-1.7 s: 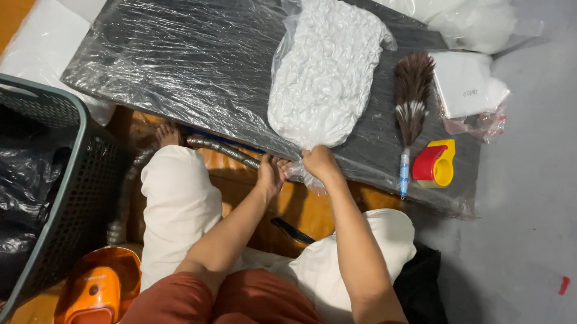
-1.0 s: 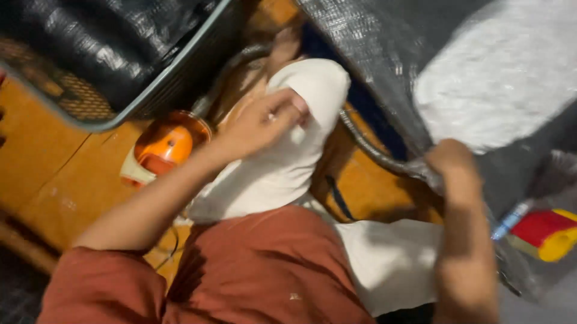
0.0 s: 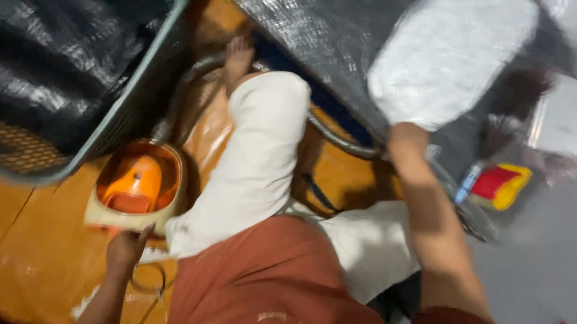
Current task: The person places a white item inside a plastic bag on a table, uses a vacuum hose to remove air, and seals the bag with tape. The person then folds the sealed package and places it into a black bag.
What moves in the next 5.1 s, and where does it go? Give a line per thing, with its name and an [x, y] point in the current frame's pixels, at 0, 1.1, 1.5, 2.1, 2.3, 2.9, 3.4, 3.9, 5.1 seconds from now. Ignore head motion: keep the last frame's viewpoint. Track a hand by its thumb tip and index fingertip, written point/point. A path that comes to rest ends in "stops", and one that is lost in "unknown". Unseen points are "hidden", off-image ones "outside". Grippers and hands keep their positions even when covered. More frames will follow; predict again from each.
white item in clear plastic bag: [448, 61] [461, 47] [475, 43] [488, 63] [479, 68] [489, 72] [447, 29] [438, 32] [462, 24]
left hand: [154, 224]/[153, 238] [427, 66]/[390, 67] [450, 56]/[413, 52] [461, 142]/[489, 100] [444, 76]/[414, 52] [467, 60]/[420, 72] [424, 45]/[391, 44] [420, 45]/[373, 43] [454, 119]/[488, 81]
right hand: [397, 134]/[396, 139] [395, 149]/[393, 150] [403, 142]/[401, 150] [376, 133]/[378, 136] [374, 129]/[375, 143] [402, 138]/[401, 151] [399, 127]/[398, 138] [387, 133]/[384, 144] [380, 123]/[378, 115]

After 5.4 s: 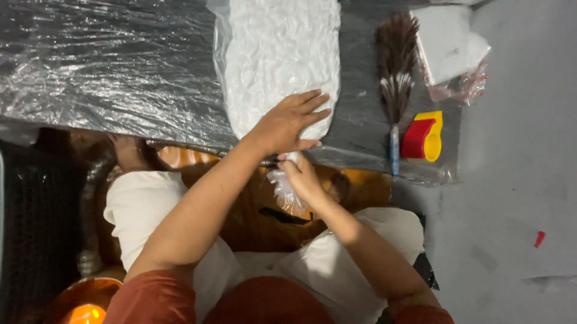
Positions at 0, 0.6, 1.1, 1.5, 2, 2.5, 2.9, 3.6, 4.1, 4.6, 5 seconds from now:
white item in clear plastic bag: [281, 61] [281, 74] [283, 79] [282, 73] [281, 71] [282, 73] [282, 74] [279, 85] [278, 90] [276, 93] [274, 94]
red and yellow tape dispenser: [422, 138] [422, 138] [422, 138] [422, 138] [422, 138] [422, 138] [422, 138] [420, 128] [404, 149] [336, 185] [304, 182]
left hand: [317, 144]/[328, 114] [321, 150]/[327, 121] [291, 169]/[288, 170] [295, 169]/[292, 166] [289, 168]/[290, 171] [292, 167]/[291, 167] [288, 164]/[296, 173] [277, 165]/[289, 175] [280, 166]/[287, 176] [270, 166]/[287, 176] [257, 163]/[286, 169]
right hand: [279, 162]/[277, 157] [288, 175]/[289, 168] [286, 174]/[293, 165] [272, 177]/[291, 162] [291, 180]/[297, 173] [293, 192]/[290, 183] [318, 182]/[309, 175] [411, 136]/[423, 139] [414, 160]/[414, 147] [358, 188]/[349, 173] [326, 182]/[320, 181]

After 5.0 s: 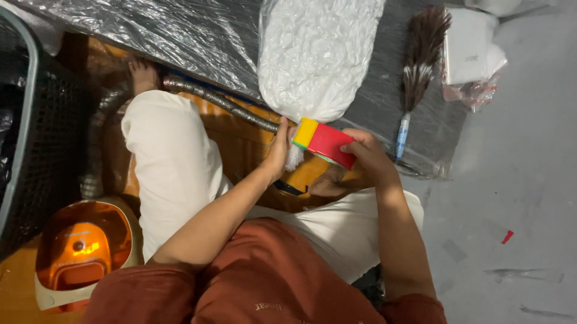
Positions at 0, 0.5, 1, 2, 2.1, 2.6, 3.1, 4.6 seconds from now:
white item in clear plastic bag: [317, 52] [319, 52] [318, 54] [318, 53] [317, 52] [318, 54] [317, 56] [311, 65]
red and yellow tape dispenser: [325, 143] [328, 145] [332, 144] [321, 136] [323, 136] [324, 140] [331, 151] [322, 170]
left hand: [288, 114]/[309, 129] [299, 126]/[308, 127] [293, 119]/[303, 129] [303, 143]/[310, 139] [301, 141]/[308, 139] [299, 127]/[308, 133] [301, 126]/[308, 127] [290, 124]/[289, 138]
right hand: [344, 147]/[338, 146] [345, 148]/[340, 149] [348, 153]/[343, 146] [340, 141]/[335, 137] [341, 140]/[336, 138] [344, 143]/[340, 142] [337, 156]/[343, 154] [321, 177]/[332, 182]

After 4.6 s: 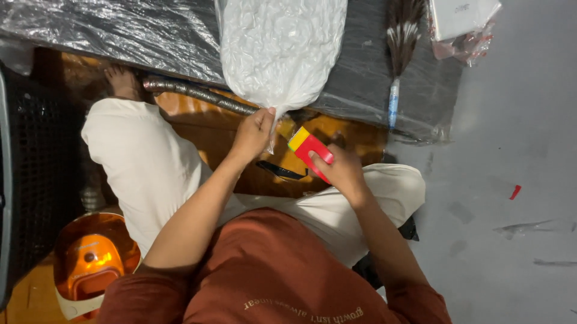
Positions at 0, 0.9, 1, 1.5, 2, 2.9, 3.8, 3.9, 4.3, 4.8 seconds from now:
white item in clear plastic bag: [281, 43] [275, 37] [275, 39] [277, 37] [275, 36] [274, 36] [283, 23] [283, 22] [272, 22] [281, 43]
red and yellow tape dispenser: [312, 152] [425, 96] stops
strip of clear tape: [284, 126] [288, 130] [289, 131] [277, 121] [280, 123] [250, 125] hidden hidden hidden [285, 128]
left hand: [270, 110]/[272, 125] [265, 111]/[269, 113] [266, 110]/[269, 113] [264, 112]/[270, 121] [264, 110]/[269, 123] [260, 116]/[275, 129] [273, 130]/[278, 132] [272, 132]/[278, 137] [269, 129]/[277, 126] [279, 131]/[285, 134]
right hand: [312, 158]/[325, 162] [417, 105]/[428, 106] [416, 105]/[431, 103] [290, 129]/[286, 126] [293, 128]/[289, 121] [247, 122]/[235, 112] [240, 118]/[221, 114] [245, 122]/[243, 118] [248, 117]/[245, 118] [294, 134]/[293, 130]

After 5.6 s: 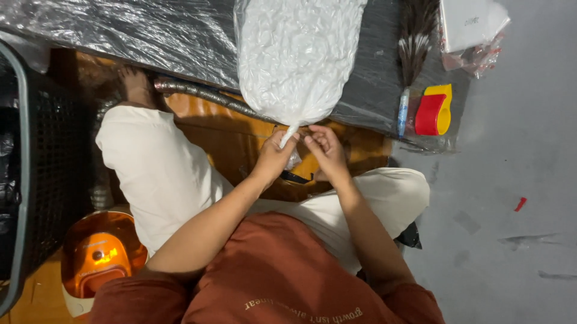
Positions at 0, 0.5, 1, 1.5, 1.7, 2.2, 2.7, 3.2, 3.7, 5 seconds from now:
white item in clear plastic bag: [298, 54] [299, 48] [298, 45] [300, 46] [301, 45] [300, 45] [302, 42] [304, 30] [306, 22] outside
left hand: [297, 135]/[297, 141] [297, 134]/[298, 141] [298, 133]/[299, 141] [299, 133]/[300, 141] [298, 133]/[300, 142] [297, 132]/[301, 143] [294, 128]/[300, 144] [298, 127]/[298, 144] [294, 123]/[289, 139] [308, 72]/[322, 55]
right hand: [309, 138]/[313, 129] [304, 140]/[300, 136] [305, 138]/[302, 133] [308, 134]/[308, 130] [307, 134]/[309, 129] [302, 134]/[301, 128] [302, 135]/[306, 129] [304, 137]/[297, 120] [299, 131]/[300, 120] [313, 109]/[319, 86]

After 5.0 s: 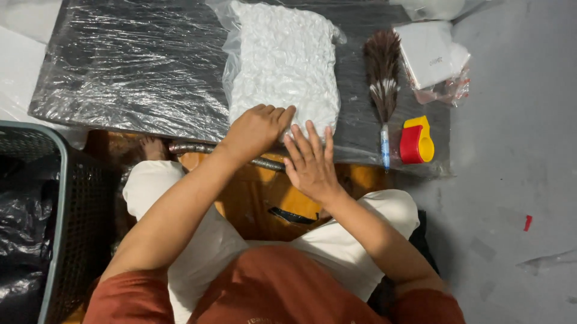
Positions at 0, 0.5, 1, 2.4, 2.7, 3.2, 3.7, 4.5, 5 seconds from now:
white item in clear plastic bag: [283, 72] [281, 63] [280, 62] [280, 48] [282, 47] [282, 43] [283, 43] [285, 90] [285, 71]
left hand: [281, 126]/[290, 111] [284, 133]/[282, 112] [292, 133]/[278, 107] [279, 114]/[279, 83] [279, 112]/[283, 80] [286, 106]/[283, 70] [270, 105]/[283, 54] [277, 148]/[280, 106] [283, 106]/[279, 79]
right hand: [286, 155]/[284, 136] [279, 136]/[284, 108] [276, 131]/[282, 98] [287, 97]/[294, 73] [286, 105]/[290, 62] [286, 113]/[292, 61] [287, 102]/[293, 55] [296, 148]/[297, 103] [295, 106]/[296, 83]

